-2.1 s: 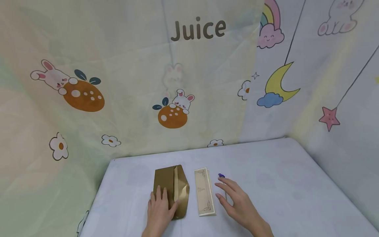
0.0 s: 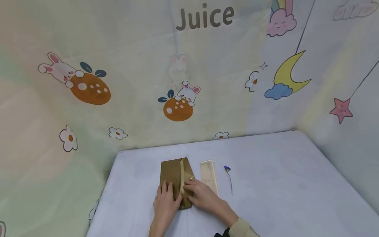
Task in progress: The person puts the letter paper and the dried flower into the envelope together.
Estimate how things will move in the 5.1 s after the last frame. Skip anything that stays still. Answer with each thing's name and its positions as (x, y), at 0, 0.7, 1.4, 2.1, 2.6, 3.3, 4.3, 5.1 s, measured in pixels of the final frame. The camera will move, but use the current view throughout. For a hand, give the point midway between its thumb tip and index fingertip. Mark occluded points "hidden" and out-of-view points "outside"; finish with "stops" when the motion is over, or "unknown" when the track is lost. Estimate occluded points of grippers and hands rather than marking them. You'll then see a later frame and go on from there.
left hand: (177, 190) (182, 189) (184, 195) (184, 198) stops
right hand: (186, 193) (186, 195) (186, 195) (187, 195) (188, 193) (214, 178) (213, 183) (218, 178)

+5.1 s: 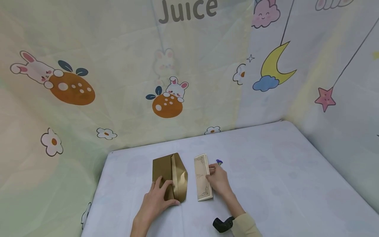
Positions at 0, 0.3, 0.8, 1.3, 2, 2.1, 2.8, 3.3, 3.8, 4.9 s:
folded cream letter paper: (203, 177) (204, 177) (200, 176) (189, 176) (179, 177) (178, 177) (173, 178) (171, 179) hidden hidden
right hand: (210, 173) (210, 173) (206, 173) (195, 173) (185, 173) (184, 174) (179, 176) (178, 177) (174, 178) (186, 174)

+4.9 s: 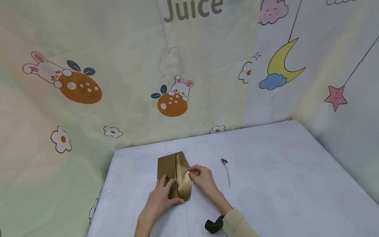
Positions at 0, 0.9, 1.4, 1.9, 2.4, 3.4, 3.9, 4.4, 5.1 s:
purple dried flower: (227, 171) (228, 171) (229, 171) (228, 171) (225, 171) (203, 176) (189, 177) (182, 178) hidden
right hand: (190, 173) (227, 167) (229, 170) (229, 172) (225, 173) (203, 176) (188, 178) (181, 179) (176, 178)

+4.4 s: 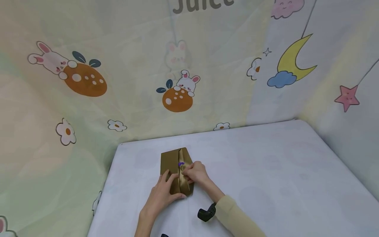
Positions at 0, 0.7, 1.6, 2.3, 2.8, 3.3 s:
right hand: (185, 175) (179, 174) (179, 168) (182, 168) (184, 170) (180, 177)

